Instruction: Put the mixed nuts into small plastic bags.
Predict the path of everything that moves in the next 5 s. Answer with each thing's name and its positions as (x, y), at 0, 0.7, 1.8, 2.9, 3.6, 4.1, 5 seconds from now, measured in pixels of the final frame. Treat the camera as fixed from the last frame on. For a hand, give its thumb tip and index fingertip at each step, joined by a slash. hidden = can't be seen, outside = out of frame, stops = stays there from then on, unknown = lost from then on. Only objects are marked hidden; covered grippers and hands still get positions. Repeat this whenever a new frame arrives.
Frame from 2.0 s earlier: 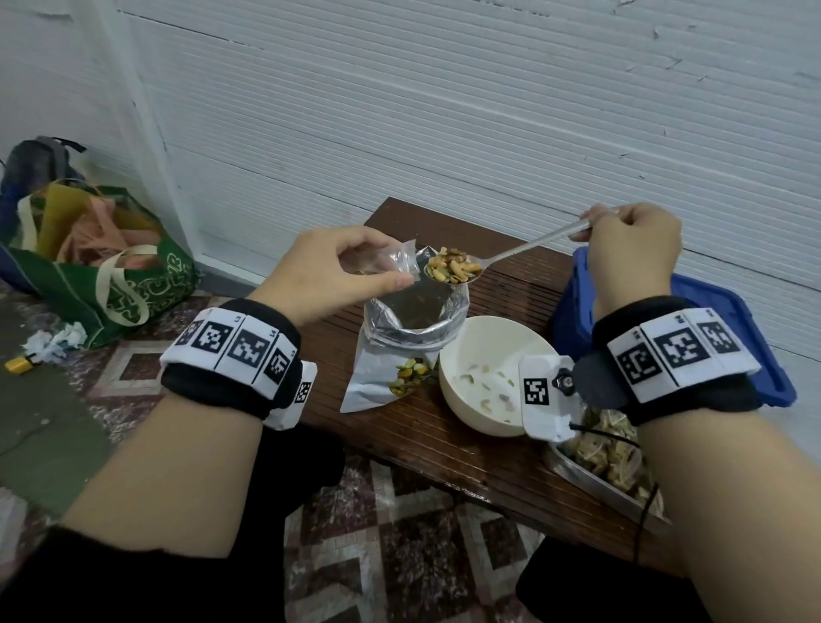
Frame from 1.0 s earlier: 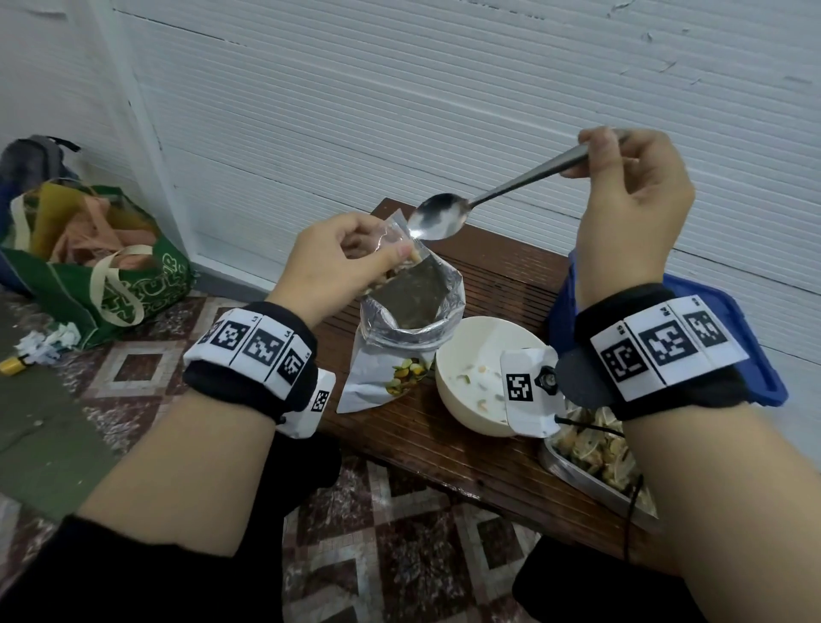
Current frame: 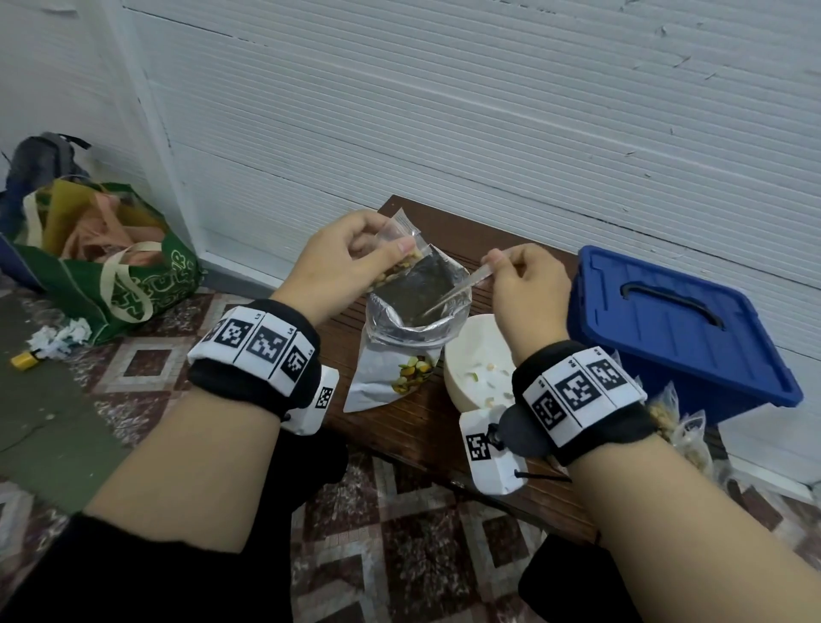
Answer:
metal spoon: (457, 289) (523, 239) (526, 204) (458, 294) hidden hidden hidden
small clear plastic bag: (399, 249) (396, 247) (388, 233) (459, 264) (658, 393) (657, 427) (632, 436)
left hand: (411, 242)/(404, 237) (418, 261)/(407, 239) (417, 243)/(393, 217) (483, 253)/(468, 225) (656, 395)/(662, 350) (642, 425)/(643, 383) (618, 444)/(637, 421)
right hand: (496, 251)/(488, 268) (604, 202)/(584, 226) (615, 152)/(608, 172) (536, 247)/(514, 270) (671, 365)/(666, 388) (752, 366)/(721, 384) (819, 379)/(784, 377)

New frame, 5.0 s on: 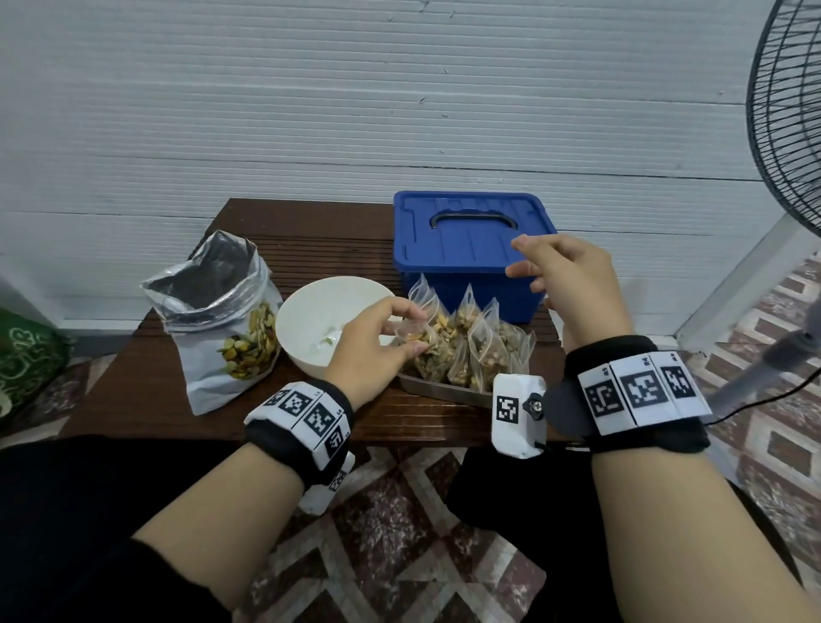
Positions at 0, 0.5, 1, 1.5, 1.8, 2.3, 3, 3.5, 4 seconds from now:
small clear plastic bag: (413, 334) (414, 339) (421, 260) (445, 285) (440, 290) stops
left hand: (428, 347)/(426, 321) (433, 352)/(420, 331) (413, 261)/(398, 251) (451, 283)/(433, 277) (448, 286)/(432, 275) (450, 283)/(434, 265) (374, 288)/(369, 286) (356, 361)/(344, 323) (356, 359)/(354, 349)
right hand: (526, 235)/(514, 243) (519, 236)/(509, 243) (520, 229)/(510, 239) (516, 230)/(506, 242) (511, 230)/(504, 239) (502, 228)/(495, 237) (479, 221)/(470, 233) (434, 230)/(425, 242) (415, 235)/(409, 247)

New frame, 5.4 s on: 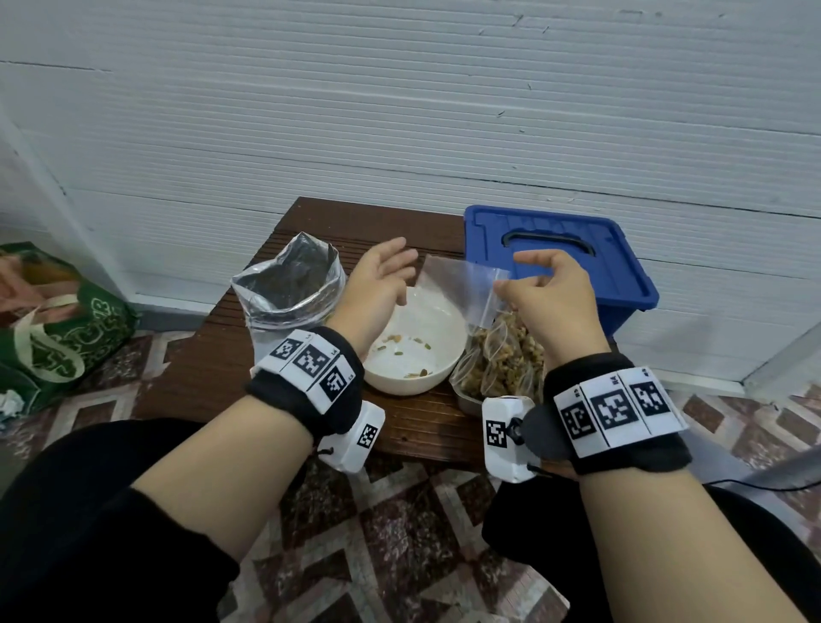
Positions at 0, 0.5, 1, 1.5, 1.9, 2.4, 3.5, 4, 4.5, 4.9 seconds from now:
metal spoon: hidden hidden hidden hidden hidden (316, 293) (348, 255) (367, 215) (306, 201) (340, 194)
small clear plastic bag: (459, 288) (453, 296) (446, 295) (413, 254) (247, 185) (267, 249) (242, 238) (250, 256) (264, 250) (248, 243)
left hand: (399, 301)/(402, 246) (485, 341)/(480, 266) (473, 319)/(469, 275) (441, 283)/(431, 230) (288, 202)/(265, 166) (300, 260)/(292, 238) (275, 251)/(263, 211) (279, 277)/(272, 241) (302, 266)/(288, 248) (274, 253)/(274, 244)
right hand: (501, 281)/(514, 254) (475, 269)/(491, 253) (473, 278)/(494, 252) (479, 246)/(484, 238) (351, 243)/(360, 246) (318, 262)/(320, 264) (393, 203)/(387, 230) (416, 160)/(411, 183) (350, 145)/(336, 158) (390, 125)/(380, 144)

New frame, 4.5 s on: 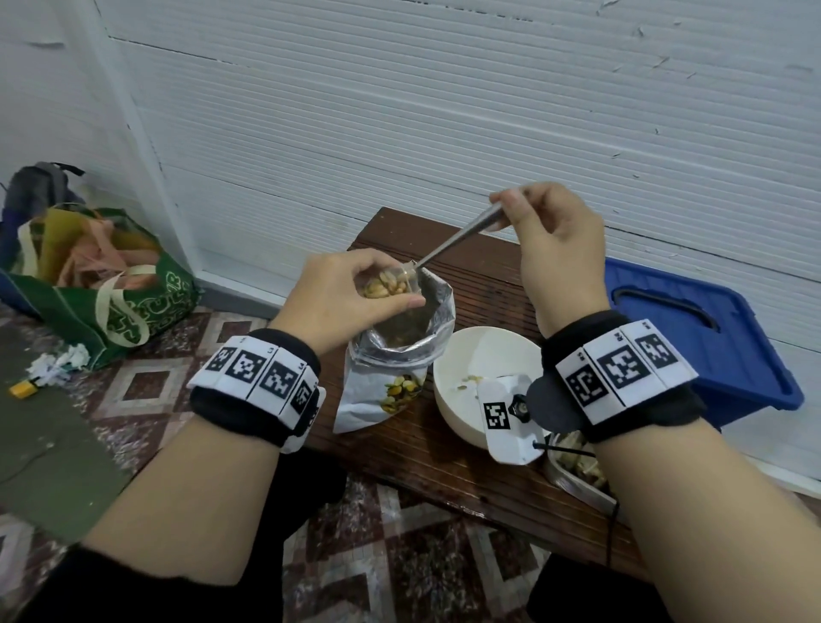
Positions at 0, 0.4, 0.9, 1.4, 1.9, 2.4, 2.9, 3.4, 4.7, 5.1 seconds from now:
metal spoon: (449, 243) (487, 243) (472, 268) (459, 288) (484, 253) (440, 233) (450, 277) hidden (465, 252) (448, 225)
small clear plastic bag: (387, 283) (375, 274) (368, 275) (368, 271) (371, 282) (375, 275) (373, 273) (373, 279) (382, 284) (385, 268)
left hand: (425, 307)/(408, 283) (406, 292)/(394, 276) (401, 291)/(393, 280) (399, 287)/(391, 273) (406, 306)/(399, 273) (416, 293)/(399, 270) (404, 290)/(389, 281) (401, 288)/(388, 287) (414, 310)/(405, 276) (414, 288)/(395, 266)
right hand: (510, 193)/(494, 206) (565, 180)/(551, 199) (411, 301)/(421, 323) (517, 240)/(503, 259) (562, 201)/(544, 222) (502, 178)/(488, 183) (493, 222)/(488, 243) (415, 302)/(422, 322) (536, 190)/(522, 215) (521, 160)/(508, 167)

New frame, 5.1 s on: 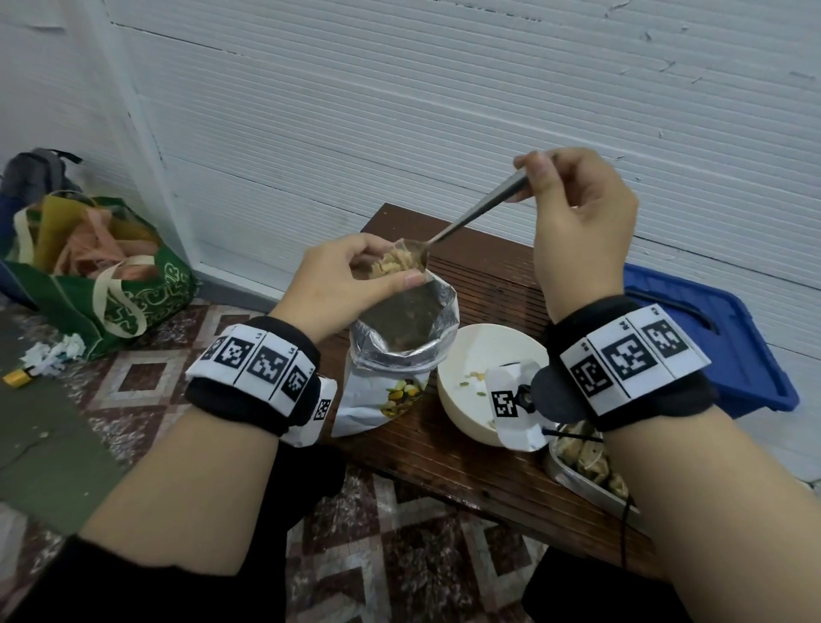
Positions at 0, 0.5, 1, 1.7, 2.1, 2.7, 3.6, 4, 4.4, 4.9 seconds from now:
metal spoon: (462, 221) (511, 233) hidden hidden hidden hidden hidden hidden hidden hidden
small clear plastic bag: (395, 262) (387, 263) (388, 269) (390, 251) (434, 245) (599, 347) (562, 417) (574, 424) (572, 427) (577, 430)
left hand: (425, 283)/(405, 260) (404, 266)/(391, 260) (404, 269)/(397, 264) (400, 252)/(393, 246) (463, 237)/(453, 228) (629, 360)/(639, 348) (595, 418)/(575, 411) (622, 455)/(589, 437) (612, 478)/(583, 430) (612, 486)/(583, 431)
right hand: (536, 158)/(524, 164) (601, 171)/(587, 194) (445, 284)/(445, 294) (446, 273)/(455, 286) (495, 249)/(491, 261) (667, 336)/(649, 369) (796, 371)/(761, 376) (795, 369)/(763, 374) (787, 369)/(756, 373) (780, 365)/(751, 370)

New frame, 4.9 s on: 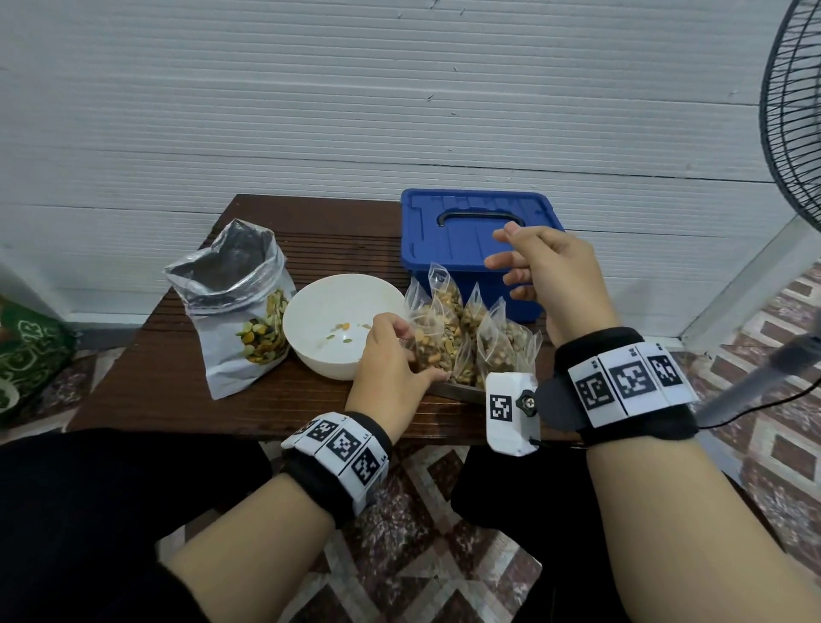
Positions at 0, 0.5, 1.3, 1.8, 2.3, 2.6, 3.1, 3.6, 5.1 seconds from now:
small clear plastic bag: hidden hidden hidden hidden hidden (357, 293) (368, 261) (368, 242) (389, 266)
left hand: (447, 373)/(409, 334) (446, 374)/(411, 338) (431, 361)/(379, 331) (364, 354)/(356, 320) (348, 355)/(350, 320) (371, 302)/(366, 273) (381, 275)/(366, 232) (365, 248)/(359, 245) (342, 263)/(347, 251)
right hand: (509, 224)/(494, 236) (501, 220)/(483, 234) (474, 209)/(457, 221) (448, 207)/(428, 219) (418, 211)/(400, 226) (400, 236)/(392, 237) (385, 269)/(389, 239) (390, 239)/(395, 223) (424, 241)/(434, 215)

